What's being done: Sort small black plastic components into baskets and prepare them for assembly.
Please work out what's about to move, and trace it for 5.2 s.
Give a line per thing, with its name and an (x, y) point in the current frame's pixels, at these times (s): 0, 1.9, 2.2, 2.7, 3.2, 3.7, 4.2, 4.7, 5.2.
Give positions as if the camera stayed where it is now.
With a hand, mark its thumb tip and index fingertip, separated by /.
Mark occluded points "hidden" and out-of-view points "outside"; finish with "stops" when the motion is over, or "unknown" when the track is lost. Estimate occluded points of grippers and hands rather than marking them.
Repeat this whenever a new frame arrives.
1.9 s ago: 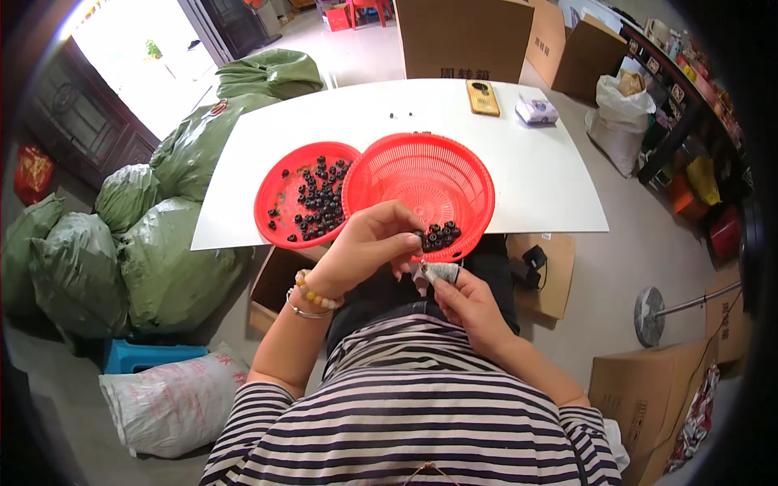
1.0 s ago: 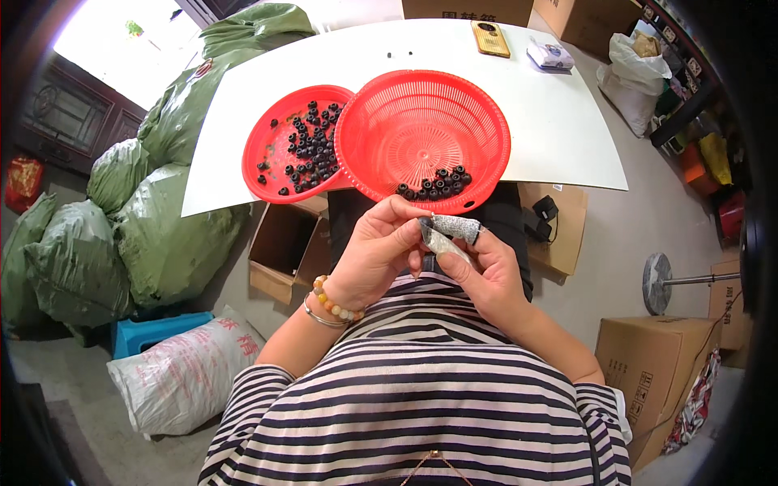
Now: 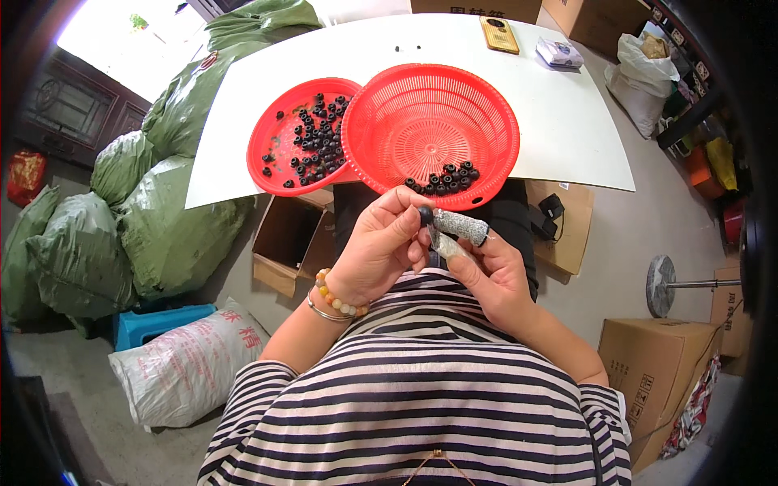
small knife with tape-wrapped handle: (445, 244) (448, 239) (454, 231) (467, 216) (472, 217) (469, 218) (481, 211) (476, 215) (481, 209)
round black plastic cap: (425, 215) (431, 220) (427, 217) (438, 229) (438, 230) (442, 234) (441, 226) stops
left hand: (408, 209)/(425, 204) (416, 215)/(425, 210) (408, 207)/(428, 210) (425, 214)/(443, 223) (420, 209)/(445, 231) (425, 211)/(447, 233) (428, 212)/(448, 217) stops
right hand: (455, 262)/(442, 227) (457, 252)/(440, 226) (464, 242)/(444, 224) (478, 227)/(460, 213) (469, 230)/(454, 213) (464, 232)/(448, 216) (473, 224)/(455, 208) (466, 228)/(453, 215) (474, 218)/(455, 218)

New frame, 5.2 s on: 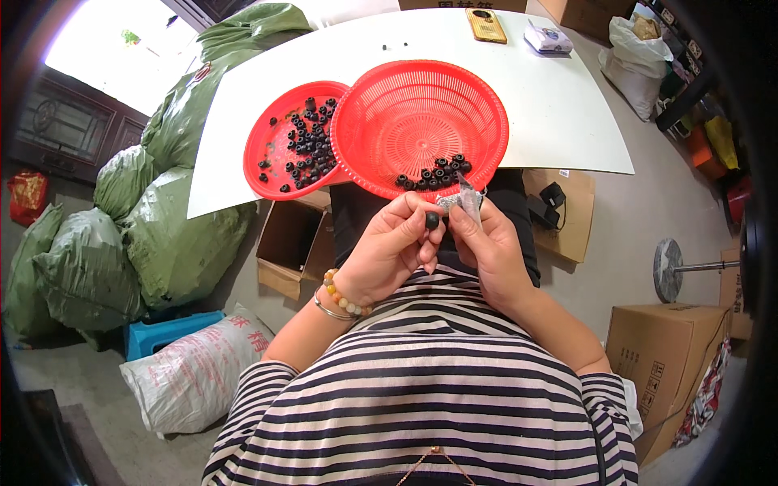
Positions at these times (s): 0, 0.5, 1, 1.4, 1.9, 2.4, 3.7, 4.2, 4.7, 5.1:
small knife with tape-wrapped handle: (469, 200) (456, 215) (446, 222) (452, 219) (462, 216) (469, 208) (433, 239) (431, 243) (442, 230) (453, 219)
round black plastic cap: hidden hidden hidden hidden hidden (415, 153) (413, 224) (413, 228) (412, 224) (426, 233)
left hand: (418, 208)/(436, 210) (331, 158)/(335, 154) (275, 166)/(273, 170) (365, 145)/(363, 133) (400, 182)/(402, 172) (419, 170)/(419, 161) (408, 230)/(414, 216) (408, 231)/(410, 222) (405, 221)/(412, 216) (420, 232)/(424, 227)
right hand: (462, 210)/(444, 212) (444, 225)/(431, 219) (435, 233)/(424, 226) (441, 230)/(431, 222) (448, 229)/(437, 218) (459, 214)/(450, 203) (442, 255)/(430, 230) (442, 254)/(427, 231) (456, 238)/(433, 231) (455, 232)/(439, 210)

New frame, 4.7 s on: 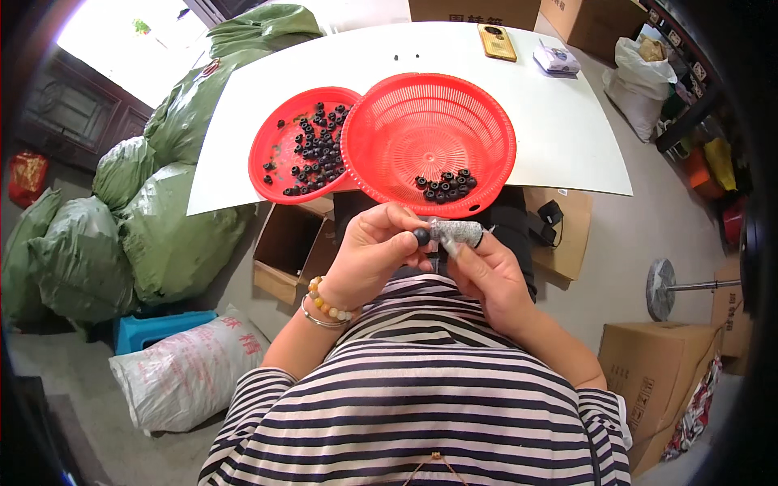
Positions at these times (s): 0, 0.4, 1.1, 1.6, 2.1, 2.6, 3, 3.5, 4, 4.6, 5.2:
small knife with tape-wrapped handle: (449, 244) (461, 234) (442, 246) (439, 247) (452, 242) (453, 236) (445, 241) (441, 249) (439, 251) (440, 247) (446, 245)
round black plastic cap: (421, 237) (433, 247) hidden hidden hidden hidden hidden hidden hidden hidden hidden
round black plastic cap: hidden hidden hidden hidden hidden (437, 169) (406, 207) (424, 231) stops
left hand: (414, 234)/(421, 229) (428, 246)/(432, 240) (303, 159)/(303, 152) (321, 147)/(320, 142) (420, 184)/(424, 172) (439, 175)/(436, 162) (397, 207)/(406, 198) (415, 232)/(425, 217) (415, 236)/(419, 224) (413, 236)/(421, 224) (404, 215)/(423, 229)
right hand: (462, 253)/(440, 245) (462, 247)/(447, 225) (439, 256)/(428, 235) (438, 260)/(428, 241) (447, 254)/(436, 233) (449, 250)/(439, 228) (457, 255)/(438, 233) (450, 265)/(438, 237) (450, 262)/(437, 238) (451, 263)/(435, 236) (456, 261)/(443, 229)

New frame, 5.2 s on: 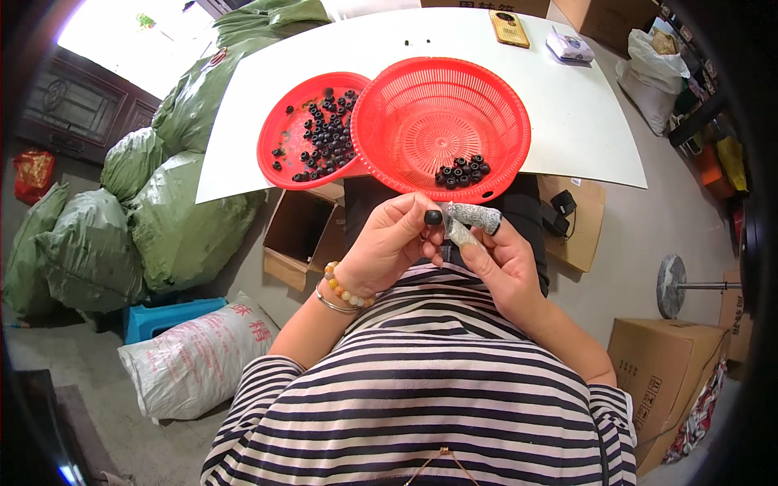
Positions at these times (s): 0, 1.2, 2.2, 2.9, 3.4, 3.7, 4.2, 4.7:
small knife with tape-wrapped handle: (458, 232) (453, 241) (478, 218) (471, 216) (454, 240) (452, 241) (451, 241) (459, 229)
round black plastic cap: hidden hidden hidden (443, 184) (432, 221) (433, 223) (433, 222) (431, 217)
left hand: (415, 201)/(435, 215) (296, 142)/(293, 141) (442, 175)/(444, 168) (439, 188)/(447, 176) (424, 224)/(430, 211) (422, 229)/(431, 215) (425, 227)/(432, 214) (419, 217)/(432, 210)
right hand: (468, 249)/(456, 216) (444, 254)/(438, 228) (469, 230)/(466, 205) (478, 230)/(463, 206) (461, 255)/(453, 227) (459, 258)/(449, 230) (460, 254)/(446, 230) (474, 238)/(455, 216)

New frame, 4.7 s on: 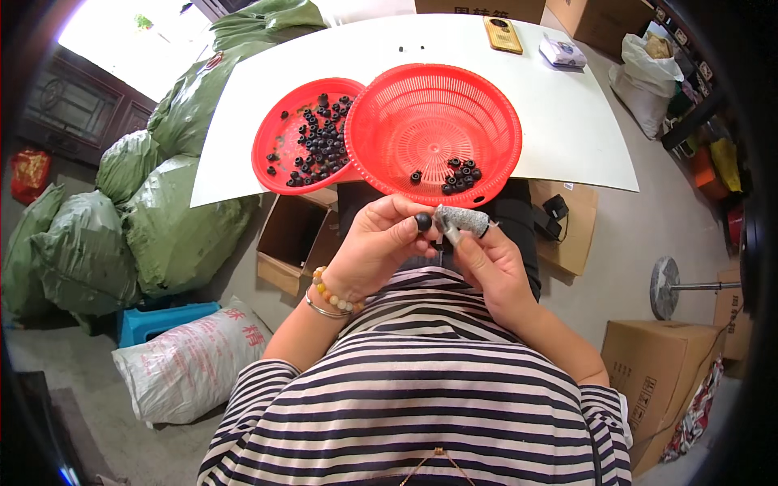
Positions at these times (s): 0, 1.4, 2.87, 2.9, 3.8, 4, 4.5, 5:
small knife with tape-wrapped handle: (451, 233) (442, 246) (457, 222) (457, 222) (435, 247) stops
left hand: (411, 221)/(424, 215) (406, 204)/(421, 223) (419, 210)/(424, 236) (420, 211)/(426, 236) (286, 158)/(283, 158) (296, 147)/(293, 146) (422, 169)/(425, 155) (426, 172)/(422, 167)
right hand: (465, 242)/(447, 220) (450, 258)/(440, 226) (464, 235)/(448, 214) (464, 235)/(448, 214) (429, 259)/(419, 245) (429, 259)/(419, 246) (434, 263)/(421, 248) (435, 262)/(423, 247)

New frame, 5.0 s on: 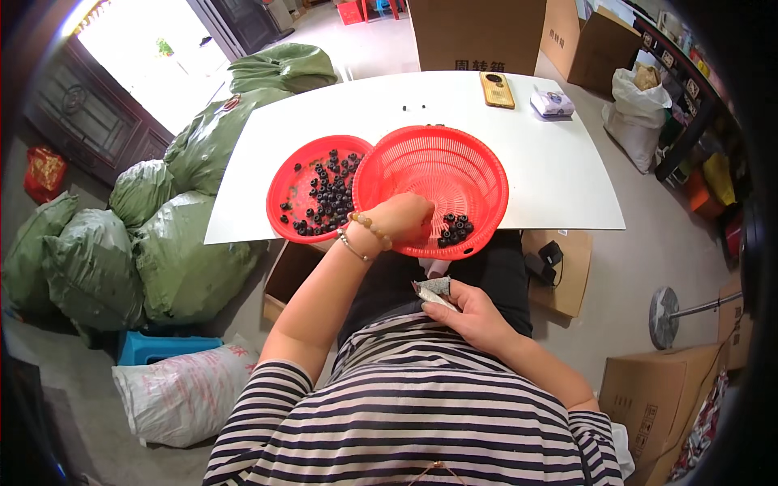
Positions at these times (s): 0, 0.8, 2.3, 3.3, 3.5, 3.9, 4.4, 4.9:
small knife with tape-wrapped handle: (433, 296) (442, 285) (443, 284) (441, 282) (455, 268) (455, 274) (437, 293) (433, 298)
left hand: (425, 226)/(421, 221) (412, 261)/(422, 252) (408, 256)/(423, 268) (416, 259)/(428, 271) (423, 260)/(435, 276) (406, 253)/(415, 277) (298, 202)/(295, 210) (356, 183)/(353, 180)
right hand: (430, 306)/(419, 293) (448, 296)/(440, 270) (451, 294)/(444, 264) (450, 294)/(438, 270) (463, 280)/(449, 261) (448, 283)/(443, 262) (430, 304)/(426, 288) (426, 309)/(419, 292)

